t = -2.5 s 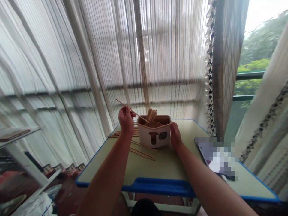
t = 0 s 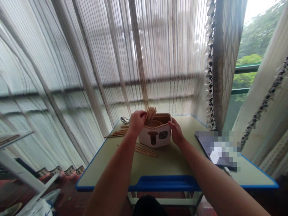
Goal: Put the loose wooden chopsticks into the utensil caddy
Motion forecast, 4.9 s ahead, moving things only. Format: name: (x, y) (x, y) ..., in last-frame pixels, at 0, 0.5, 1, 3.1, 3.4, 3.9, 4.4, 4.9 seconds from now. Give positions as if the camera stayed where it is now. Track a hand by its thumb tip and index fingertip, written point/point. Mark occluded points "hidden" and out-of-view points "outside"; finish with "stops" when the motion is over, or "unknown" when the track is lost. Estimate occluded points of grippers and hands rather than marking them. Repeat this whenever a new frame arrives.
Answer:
white and brown utensil caddy: (154, 131) (154, 131) (153, 131) (159, 131) (160, 130) stops
wooden chopstick: (146, 118) (129, 107) (132, 107) hidden hidden hidden hidden hidden
wooden chopstick: (144, 145) (144, 145) (144, 145) (144, 145) (152, 146) (169, 124) (146, 105) (151, 113)
left hand: (146, 114)/(147, 113) (122, 104)/(122, 105) (121, 105)/(121, 106) unknown
right hand: (169, 121)/(165, 120) (169, 122)/(165, 120) (169, 122)/(165, 120) (176, 120)/(172, 121) stops

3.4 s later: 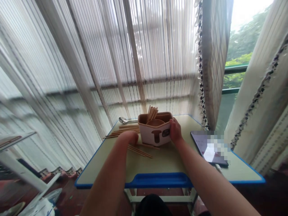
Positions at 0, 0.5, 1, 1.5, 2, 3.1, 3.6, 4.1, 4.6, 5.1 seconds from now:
wooden chopstick: (145, 145) (148, 126) (135, 107) (142, 114) (148, 115) hidden hidden hidden hidden hidden
wooden chopstick: hidden (139, 149) (139, 149) (139, 149) (139, 149) (141, 153) (152, 169) (148, 100) (136, 112) (153, 109)
left hand: (134, 145)/(135, 143) (146, 134)/(147, 133) (139, 111)/(138, 109) (146, 118)/(145, 117) (145, 117)/(147, 114) (133, 146)/(134, 144) (142, 150)/(143, 147) (138, 113)/(137, 121) (138, 112)/(137, 108) (144, 117)/(145, 115)

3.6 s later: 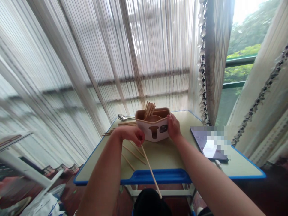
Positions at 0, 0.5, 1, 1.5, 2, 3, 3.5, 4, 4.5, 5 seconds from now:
wooden chopstick: (150, 167) (144, 95) (133, 108) (151, 105) (144, 98) (143, 110) hidden hidden hidden hidden
wooden chopstick: (125, 158) (125, 158) (125, 158) (125, 158) (125, 158) (125, 158) (125, 158) (125, 158) (121, 167) (116, 163)
left hand: (140, 147)/(141, 144) (135, 110)/(135, 117) (136, 108)/(135, 104) (142, 113)/(143, 111) (141, 113)/(142, 111) (146, 115)/(145, 119) (136, 112)/(135, 110) (131, 127)/(131, 128) (127, 151)/(136, 145) (130, 149)/(132, 149)

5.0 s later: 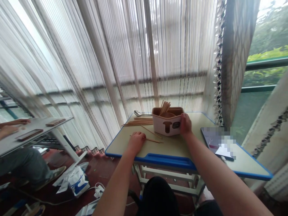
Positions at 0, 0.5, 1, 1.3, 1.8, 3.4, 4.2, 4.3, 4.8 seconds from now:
wooden chopstick: (140, 137) (138, 135) (132, 133) (134, 129) (139, 132) (144, 94) (156, 104) (156, 107) (159, 107)
left hand: (144, 138)/(146, 138) (142, 133)/(144, 132) (137, 131)/(138, 129) (139, 131)/(140, 129) (141, 132)/(142, 128) (145, 102)/(146, 102) (154, 110)/(155, 110) (153, 110)/(154, 110) (148, 127)/(147, 127)

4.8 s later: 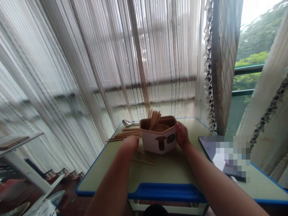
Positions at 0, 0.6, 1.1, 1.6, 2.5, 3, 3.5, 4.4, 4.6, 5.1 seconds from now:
white and brown utensil caddy: (159, 135) (163, 134) (162, 133) (158, 136) (159, 135) (162, 133) (163, 133) (162, 132) (163, 133) (166, 130)
wooden chopstick: (144, 155) (142, 142) (149, 123) (127, 111) (149, 120) hidden hidden hidden hidden hidden
wooden chopstick: (137, 160) (137, 160) (137, 160) (137, 160) (137, 160) (139, 160) (151, 129) (143, 115) (151, 119) (156, 115)
left hand: (138, 141)/(137, 142) (141, 148)/(143, 148) (144, 127)/(146, 127) (132, 115)/(133, 115) (138, 139)/(138, 140) (141, 162)/(144, 160) (153, 131)/(154, 129) (143, 119)/(142, 117) (148, 123)/(149, 120) (146, 130)/(145, 126)
right hand: (175, 124)/(174, 128) (181, 123)/(181, 130) (180, 124)/(178, 128) (176, 125)/(174, 130) (178, 124)/(176, 129) (180, 123)/(178, 127) (180, 123)/(178, 128) (180, 123)/(177, 127) (180, 123)/(177, 127) (184, 121)/(181, 125)

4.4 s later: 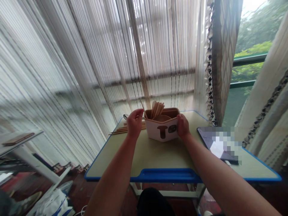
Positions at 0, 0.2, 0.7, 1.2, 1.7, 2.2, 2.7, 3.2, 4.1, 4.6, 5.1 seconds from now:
wooden chopstick: (143, 108) (151, 112) (155, 108) (155, 108) (155, 108) hidden hidden hidden hidden hidden hidden
wooden chopstick: hidden hidden hidden hidden hidden hidden (135, 126) (135, 129) (164, 119) (184, 116) (173, 123)
bunch of wooden chopsticks: (125, 130) (125, 130) (125, 130) (130, 130) (130, 130) (128, 133) (127, 137) (126, 140) stops
left hand: (143, 112)/(143, 110) (148, 115)/(149, 113) (146, 123)/(146, 119) (146, 127)/(137, 126) (146, 124)/(138, 123) (148, 129)/(139, 126) (142, 132)/(142, 131) (142, 129)/(141, 129) (154, 121)/(156, 117) (151, 117)/(144, 110) (157, 120)/(153, 114)
right hand: (179, 115)/(176, 119) (178, 115)/(176, 119) (183, 112)/(180, 117) (183, 114)/(179, 118) (182, 114)/(179, 118) (180, 114)/(178, 118) (180, 113)/(177, 118) (180, 114)/(177, 119) (171, 118)/(169, 113) (205, 106)/(197, 110) (189, 107)/(184, 112)

